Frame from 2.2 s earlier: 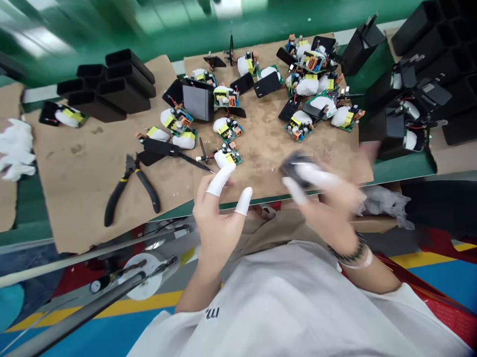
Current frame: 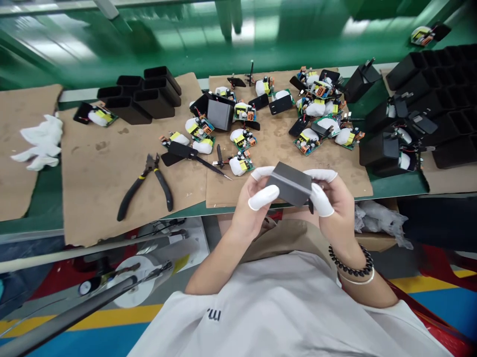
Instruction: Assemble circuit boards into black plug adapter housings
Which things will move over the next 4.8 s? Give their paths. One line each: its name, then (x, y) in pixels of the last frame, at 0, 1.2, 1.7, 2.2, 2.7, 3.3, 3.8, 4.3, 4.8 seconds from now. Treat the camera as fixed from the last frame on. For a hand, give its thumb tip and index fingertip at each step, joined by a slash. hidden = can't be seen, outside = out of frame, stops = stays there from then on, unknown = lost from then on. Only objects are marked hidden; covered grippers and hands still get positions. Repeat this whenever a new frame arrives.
black plug adapter: (291, 184) outside (169, 83) stops
black adapter housing: (110, 93) (96, 90) (288, 172) (289, 171) (286, 171) (307, 198) (308, 212) (303, 214) (301, 213)
circuit board with plug cover: (425, 36) (425, 36) hidden hidden (335, 177) (356, 190) (328, 213) (324, 213) (323, 213)
left hand: (276, 183)/(277, 173) (132, 93)/(122, 104) (281, 181)/(291, 175) (278, 177)/(274, 151) (293, 181)/(278, 152) (315, 223)/(312, 174) (316, 233)/(325, 178) (311, 233)/(322, 181) (308, 231)/(321, 179)
right hand: (308, 186)/(303, 178) (267, 23)/(271, 23) (364, 31)/(374, 26) unknown

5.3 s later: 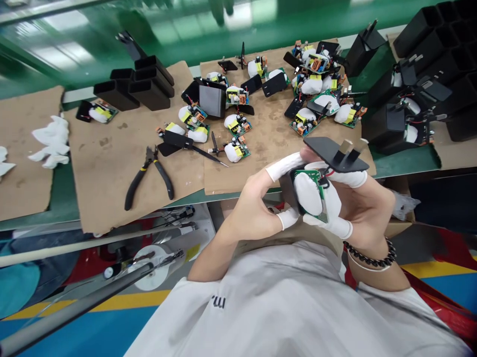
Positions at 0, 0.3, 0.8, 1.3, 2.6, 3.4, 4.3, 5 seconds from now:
black adapter housing: (291, 189) (293, 192) (299, 191) (301, 190) (296, 211) (286, 166) (290, 167) (293, 169)
circuit board with plug cover: (310, 193) (310, 197) (315, 196) (314, 195) (303, 201) hidden hidden hidden
left hand: (303, 210)/(307, 161) (304, 210)/(304, 163) (300, 207)/(307, 161) (297, 204)/(310, 162) (299, 247)/(315, 197) (286, 185)/(284, 150) (287, 158)/(296, 153) (287, 169)/(292, 160)
right hand: (301, 216)/(320, 171) (305, 216)/(328, 170) (309, 218)/(331, 169) (307, 209)/(318, 169) (317, 185)/(313, 163) (286, 176)/(288, 164) (284, 178)/(286, 156) (285, 181)/(285, 162)

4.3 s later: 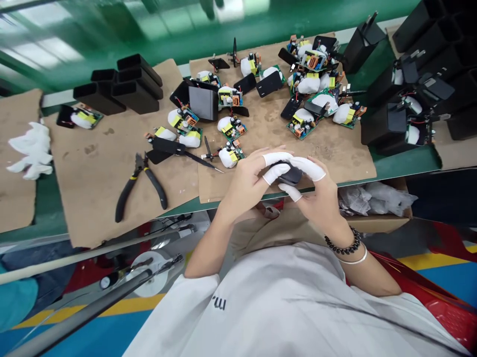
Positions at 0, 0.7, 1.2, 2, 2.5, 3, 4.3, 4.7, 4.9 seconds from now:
black adapter housing: (288, 175) (293, 175) (290, 168) (280, 179) (288, 185) (267, 181) hidden outside outside
black adapter housing: (134, 97) (134, 97) (134, 97) (134, 97) (134, 97) (134, 97) (123, 89) (260, 181) (276, 183)
left hand: (285, 165)/(294, 158) (286, 176)/(291, 166) (253, 178)/(256, 146) (310, 191)/(276, 151) (323, 195)/(288, 164) (258, 165)/(280, 178) (146, 96)/(120, 88) (265, 193)/(253, 161) (278, 193)/(268, 164)
right hand: (282, 184)/(284, 162) (283, 187)/(283, 168) (291, 182)/(287, 170) (299, 173)/(288, 182) (309, 163)/(281, 177) (308, 196)/(291, 182) unknown

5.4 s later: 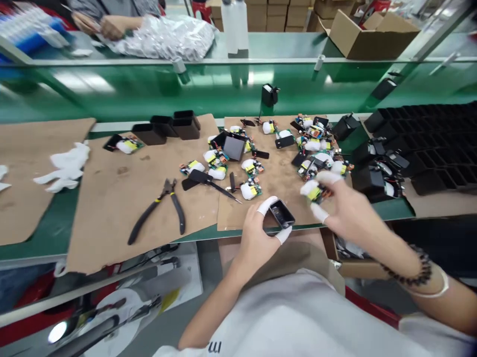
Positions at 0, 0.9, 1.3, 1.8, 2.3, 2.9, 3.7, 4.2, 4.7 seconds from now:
black adapter housing: (280, 214) (302, 223) (302, 228) (302, 232) (304, 233) (306, 235) (302, 243) (295, 206) (306, 206)
circuit board with plug cover: (315, 190) (329, 221) (324, 231) (325, 235) (323, 237) (320, 240) (307, 232) hidden hidden
left hand: (284, 224)/(276, 198) (301, 237)/(298, 203) (302, 240)/(304, 205) (300, 240)/(307, 209) (305, 241)/(308, 211) (300, 243)/(307, 215) (309, 263)/(306, 222) (287, 220)/(285, 194) (256, 223)/(245, 201)
right hand: (312, 200)/(313, 176) (319, 245)/(321, 206) (314, 258)/(316, 216) (319, 266)/(316, 221) unknown

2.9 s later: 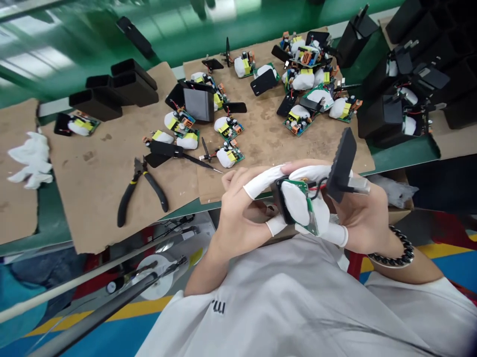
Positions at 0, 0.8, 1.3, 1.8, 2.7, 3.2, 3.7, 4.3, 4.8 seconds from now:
black adapter housing: (282, 199) (287, 207) (279, 165) (291, 163) (282, 174) (279, 177) (248, 176) outside outside
circuit board with plug cover: (298, 203) (290, 195) hidden hidden hidden hidden (272, 173) hidden hidden
black adapter housing: (134, 89) (134, 89) (134, 89) (134, 89) (134, 89) (134, 89) (134, 89) (134, 89) (96, 81)
left hand: (284, 207)/(286, 174) (295, 226)/(294, 182) (277, 183)/(271, 154) (237, 191)/(214, 169) (296, 181)/(269, 152) (305, 190)/(274, 165) (242, 164)/(274, 174) (119, 105)/(111, 100) (123, 86)/(101, 85)
right hand: (293, 224)/(287, 178) (308, 177)/(307, 159) (281, 175)/(277, 163) (284, 182)/(278, 170) (293, 164)/(282, 170) (297, 168)/(283, 170) (282, 185)/(258, 133) outside (211, 17)/outside

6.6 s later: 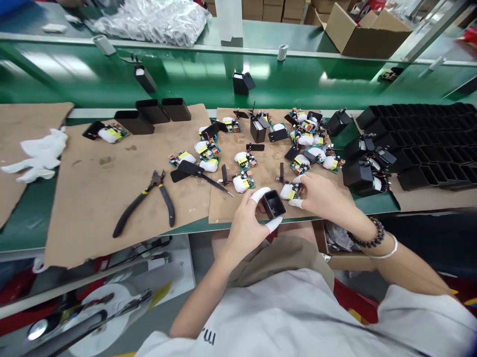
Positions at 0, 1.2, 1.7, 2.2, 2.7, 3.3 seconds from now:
black adapter housing: (272, 205) (284, 204) (295, 209) (288, 205) (290, 207) (288, 209)
circuit board with plug cover: (291, 191) (309, 205) (316, 214) (306, 208) (309, 212) (302, 214)
left hand: (275, 216)/(271, 190) (294, 216)/(293, 188) (291, 219)/(303, 191) (288, 216)/(297, 188) (291, 217)/(299, 190) (286, 219)/(296, 193)
right hand: (295, 199)/(293, 188) (300, 221)/(309, 190) (305, 232)/(317, 196) (297, 227)/(306, 194) (302, 228)/(310, 197) (301, 224)/(301, 198)

